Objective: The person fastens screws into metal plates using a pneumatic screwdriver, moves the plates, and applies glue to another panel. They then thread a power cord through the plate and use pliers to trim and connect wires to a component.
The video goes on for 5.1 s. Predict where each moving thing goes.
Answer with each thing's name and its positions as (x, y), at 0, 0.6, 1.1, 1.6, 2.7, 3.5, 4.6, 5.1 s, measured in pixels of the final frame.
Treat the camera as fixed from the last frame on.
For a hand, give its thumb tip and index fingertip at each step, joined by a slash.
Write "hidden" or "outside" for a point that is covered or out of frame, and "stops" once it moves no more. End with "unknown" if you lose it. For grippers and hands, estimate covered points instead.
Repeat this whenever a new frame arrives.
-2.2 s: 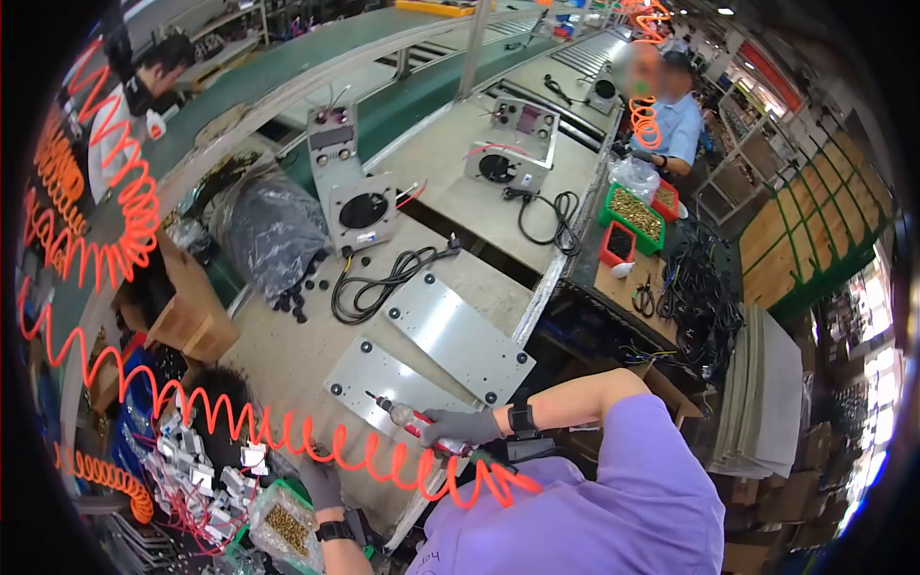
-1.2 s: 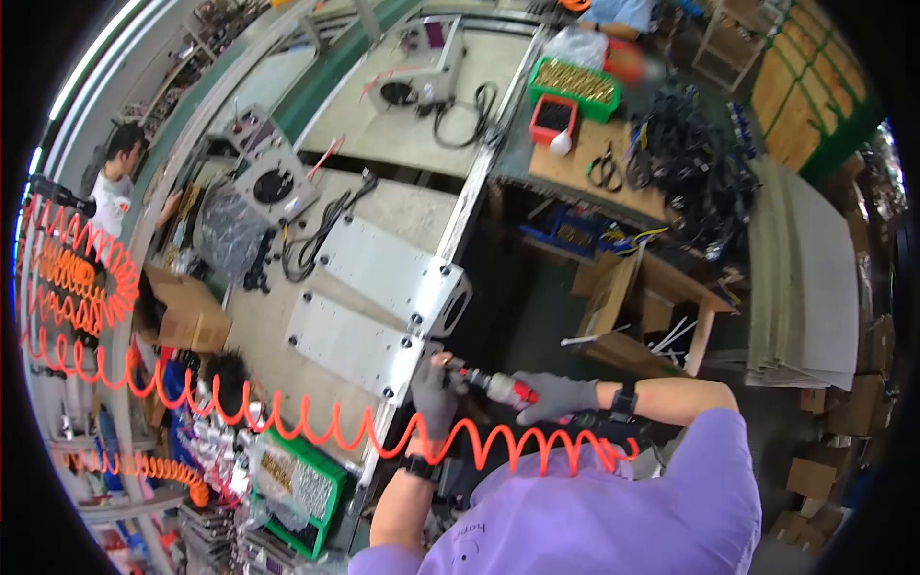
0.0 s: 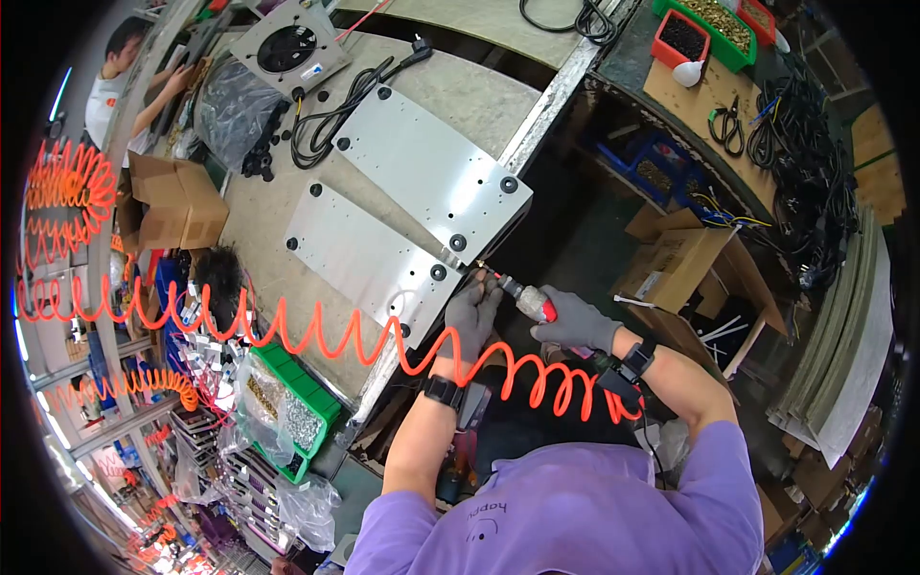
red and silver pneumatic screwdriver: (542, 306) (550, 326) (537, 374) (485, 405) (466, 398) (341, 415) (250, 331) hidden
L-shaped metal plate with rubber feet: (371, 260) (371, 260) (371, 260) (371, 260) (371, 260) (371, 260) (310, 269) (265, 229)
L-shaped metal plate with rubber feet: (431, 170) (431, 170) (431, 170) (431, 170) (431, 170) (431, 170) (376, 168) (344, 184)
left hand: (478, 279)/(486, 270) (464, 298)/(475, 291) (449, 321)/(466, 323) (435, 350)/(448, 349) (425, 346)/(436, 335) (443, 430)/(455, 420) (319, 367)/(299, 369) (263, 273)/(254, 256)
right hand: (536, 333)/(541, 302) (542, 349)/(543, 316) (533, 386)/(530, 352) (503, 414)/(502, 383) (485, 402)/(491, 375) (379, 404)/(379, 369) (456, 196)/(439, 174) (407, 272)/(389, 261)

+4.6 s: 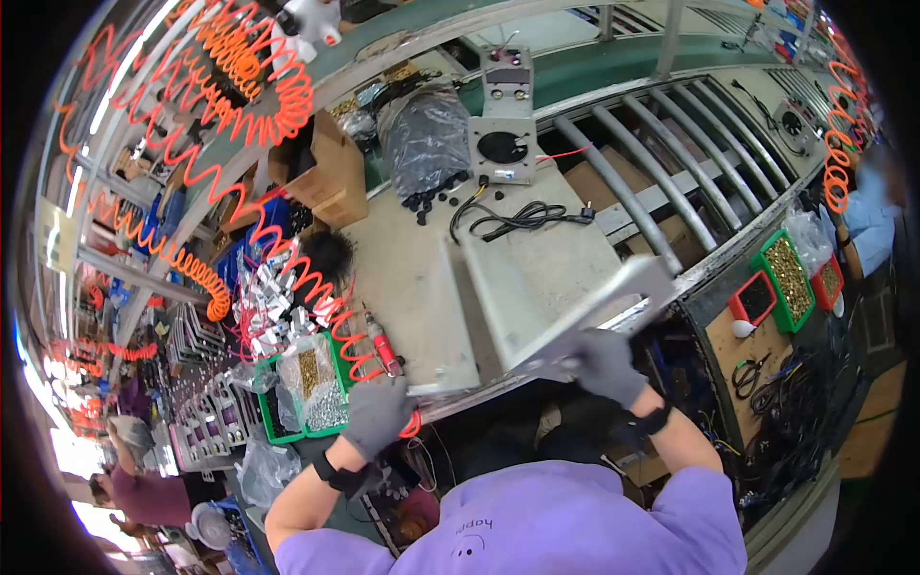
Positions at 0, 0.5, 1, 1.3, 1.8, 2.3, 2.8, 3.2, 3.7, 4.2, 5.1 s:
L-shaped metal plate with rubber feet: (436, 328) (430, 284) (450, 275) stops
L-shaped metal plate with rubber feet: (529, 305) (487, 282) (494, 265) stops
large gray-green board: (767, 570) (767, 570) (767, 570) (775, 572) (774, 569) outside (766, 556) (795, 376) (721, 176) (676, 173) (695, 155)
metal chassis with fan and power cord: (505, 126) (505, 126) (505, 126) (505, 126) (505, 126) (505, 126) (505, 126) (505, 126) (505, 126) (513, 121) (643, 102)
left hand: (418, 399)/(403, 392) (449, 338)/(440, 317) (779, 400)/(764, 396) (781, 488)/(769, 489) (760, 525)/(751, 525) (755, 569)/(749, 570) (807, 516)/(809, 515) (763, 293)/(777, 301) (650, 163)/(659, 171) (527, 138)/(521, 111) (670, 84)/(669, 68)
right hand: (570, 360)/(570, 343) (498, 371)/(491, 357) (731, 515)/(732, 516) outside outside outside outside unknown

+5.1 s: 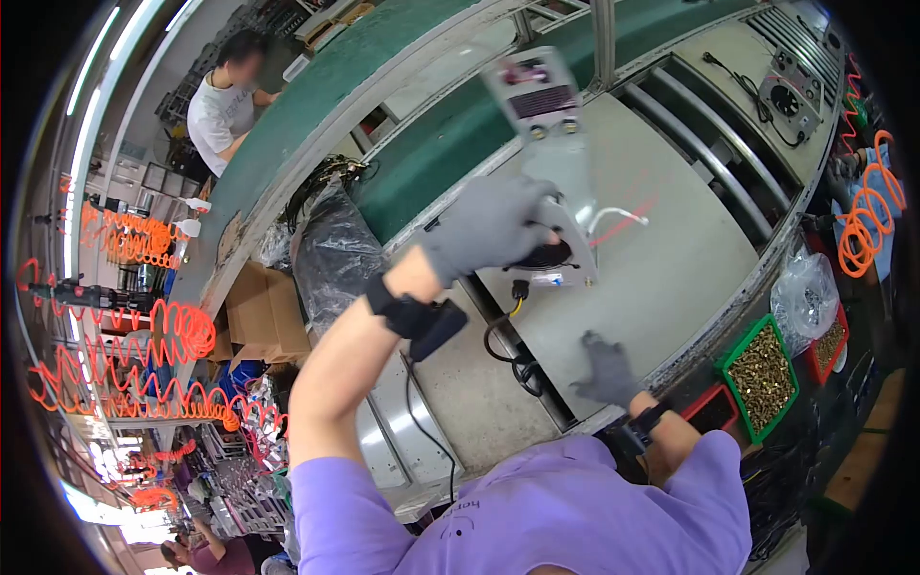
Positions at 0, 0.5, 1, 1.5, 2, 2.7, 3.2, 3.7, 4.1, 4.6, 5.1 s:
L-shaped metal plate with rubber feet: (377, 446) (377, 446) (377, 446) (377, 446) (377, 446) (361, 446) (369, 448) (370, 426) (370, 426) hidden hidden
L-shaped metal plate with rubber feet: (413, 428) (413, 428) (413, 428) (413, 428) (413, 428) (407, 434) (407, 425) (411, 409) stops
large gray-green board: (632, 259) (618, 236) (618, 236) (618, 236) (609, 247) (585, 252) stops
metal chassis with fan and power cord: (553, 187) (598, 233) stops
left hand: (549, 238)/(551, 195) (501, 298)/(497, 261) (585, 373)/(599, 360) (567, 392)/(573, 378) (363, 485)/(364, 474) (367, 516)/(365, 507) (383, 510)/(382, 500) (513, 550)/(522, 531) (642, 543)/(648, 521) (650, 548)/(652, 527) (653, 530)/(645, 513)
right hand: (577, 387)/(588, 337) (521, 365)/(527, 361) (616, 251)/(605, 270) (668, 275)/(686, 220) (633, 369)/(654, 313) (444, 500)/(439, 461) (470, 499)/(468, 477) (776, 500)/(778, 488) (822, 497)/(823, 489) (827, 498)/(828, 491) (842, 423)/(842, 428)

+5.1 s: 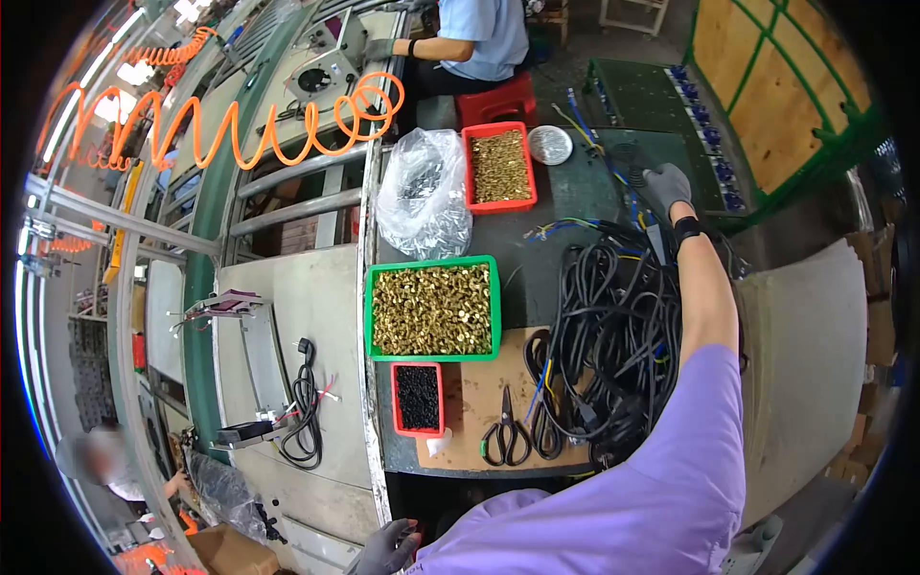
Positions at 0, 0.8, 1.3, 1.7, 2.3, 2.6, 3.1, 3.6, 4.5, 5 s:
round wire fan grille: hidden hidden hidden (573, 272) (459, 338) (457, 359) (436, 356) (449, 350) (489, 251) (475, 276)
black power cord with blue and yellow leads: (604, 158) (604, 158) (604, 158) (604, 158) (599, 160) (663, 158) (629, 155) stops
left hand: (418, 537)/(413, 523) (414, 505)/(408, 493) (418, 493)/(413, 481) (452, 313)/(498, 314) (445, 337)/(466, 339) (439, 359)/(458, 360) (424, 357)/(442, 356) (437, 350)/(455, 351) (458, 263)/(486, 264) (456, 288)/(479, 287)
right hand: (644, 172)/(658, 171) (638, 179)/(657, 159) (646, 180)/(661, 174) (588, 255)/(578, 249) (598, 178)/(611, 168) (640, 148)/(659, 123) (579, 150)/(586, 128) (577, 149)/(587, 150) (628, 122)/(624, 136) (601, 139)/(609, 151)

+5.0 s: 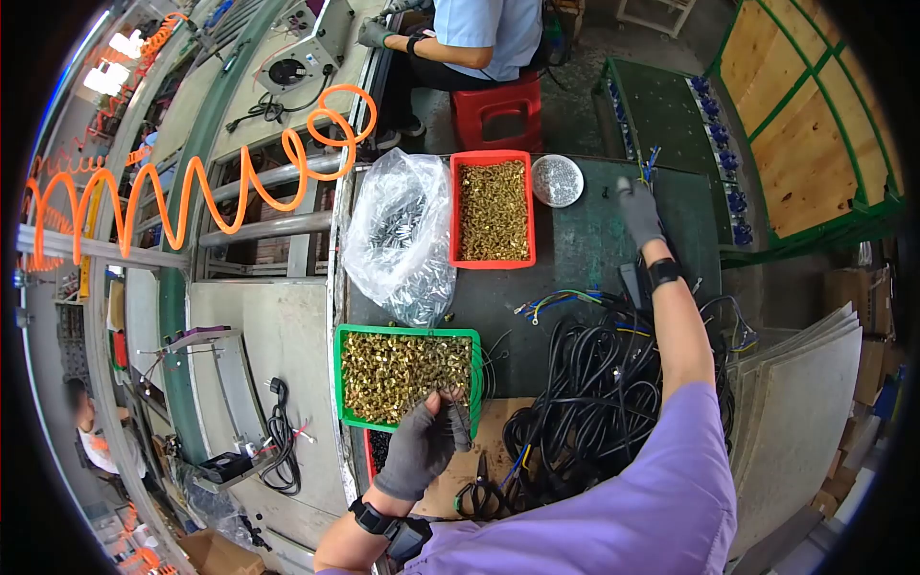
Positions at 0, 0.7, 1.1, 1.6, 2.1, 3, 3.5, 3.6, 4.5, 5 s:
round wire fan grille: (453, 385) (318, 459) (302, 568) outside outside outside hidden hidden hidden hidden
left hand: (430, 400)/(456, 398) (321, 486)/(338, 471) outside/(315, 570) outside outside outside outside outside outside outside
right hand: (619, 179)/(625, 190) (617, 191)/(610, 203) (439, 425)/(433, 451) outside outside outside outside outside outside outside

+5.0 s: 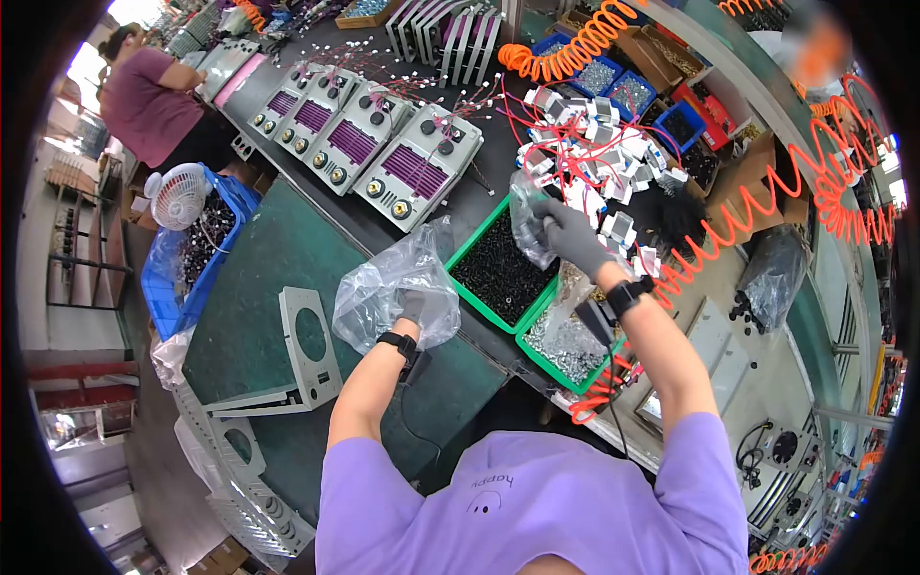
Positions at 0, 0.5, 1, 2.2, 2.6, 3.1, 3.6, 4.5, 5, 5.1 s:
black plastic cable glands: hidden (415, 294) (400, 305) (377, 317) (475, 389) (666, 474) (668, 459) (668, 449) stops
left hand: (434, 285)/(435, 278) (414, 275)/(422, 272) (397, 281)/(405, 289) (379, 286)/(385, 289) (479, 381)/(478, 359) (669, 475)/(664, 466) (669, 452)/(666, 447) (656, 450)/(657, 442) (666, 450)/(665, 442) (664, 450)/(663, 442)
right hand: (549, 220)/(538, 209) (539, 248)/(536, 238) (548, 230)/(546, 223) (577, 231)/(571, 219) (697, 340)/(683, 329) (723, 451)/(716, 445) (689, 447)/(681, 442) (683, 444)/(676, 442) (692, 436)/(679, 436) (693, 437)/(680, 436)

